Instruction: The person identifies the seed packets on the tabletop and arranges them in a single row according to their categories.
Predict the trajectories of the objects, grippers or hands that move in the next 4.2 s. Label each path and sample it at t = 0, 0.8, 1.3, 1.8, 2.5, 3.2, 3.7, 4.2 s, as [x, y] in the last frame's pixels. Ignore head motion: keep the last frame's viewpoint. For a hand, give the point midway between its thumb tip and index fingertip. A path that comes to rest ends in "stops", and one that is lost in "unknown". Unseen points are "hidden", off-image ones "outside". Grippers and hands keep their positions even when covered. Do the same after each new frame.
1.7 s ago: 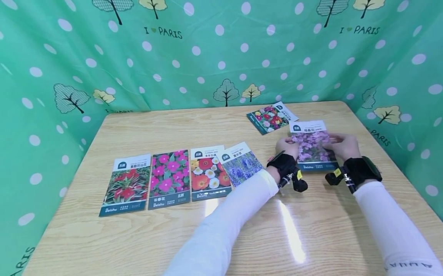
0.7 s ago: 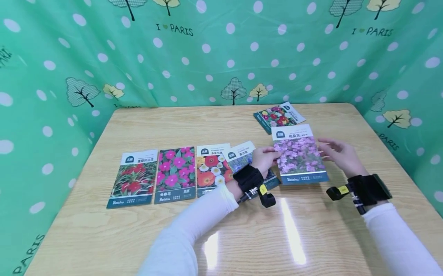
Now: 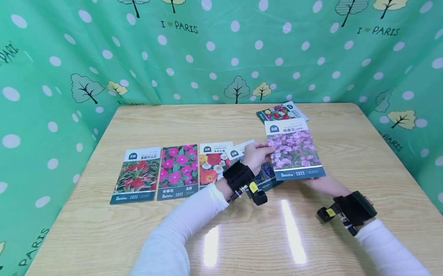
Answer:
purple cosmos seed packet: [293, 149] [296, 157] [300, 160] [298, 162] stops
blue lavender seed packet: [246, 159] [246, 159] [246, 159] [246, 159] [246, 159] [256, 168] [256, 165] hidden
left hand: [273, 147] [278, 154] [280, 157] [281, 161] [275, 153] [260, 172] [259, 171] unknown
right hand: [297, 166] [313, 154] [315, 157] [312, 159] [312, 160] [314, 154] stops

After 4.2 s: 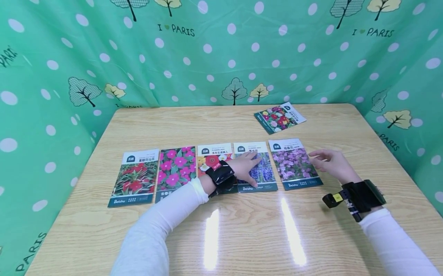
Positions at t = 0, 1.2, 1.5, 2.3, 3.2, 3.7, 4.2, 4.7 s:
multicolored zinnia seed packet: [280, 118] [280, 118] [279, 117] [278, 118] [271, 121] [262, 142] [261, 135] [264, 127]
right hand: [310, 157] [300, 110] [299, 113] [301, 114] [296, 122] [289, 143] [293, 136] [272, 138]

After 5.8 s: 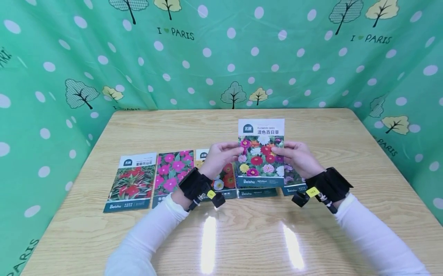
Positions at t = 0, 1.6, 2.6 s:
multicolored zinnia seed packet: [261, 153] [332, 163] [328, 165]
left hand: [239, 147] [319, 161] [315, 163]
right hand: [273, 150] [344, 153] [336, 157]

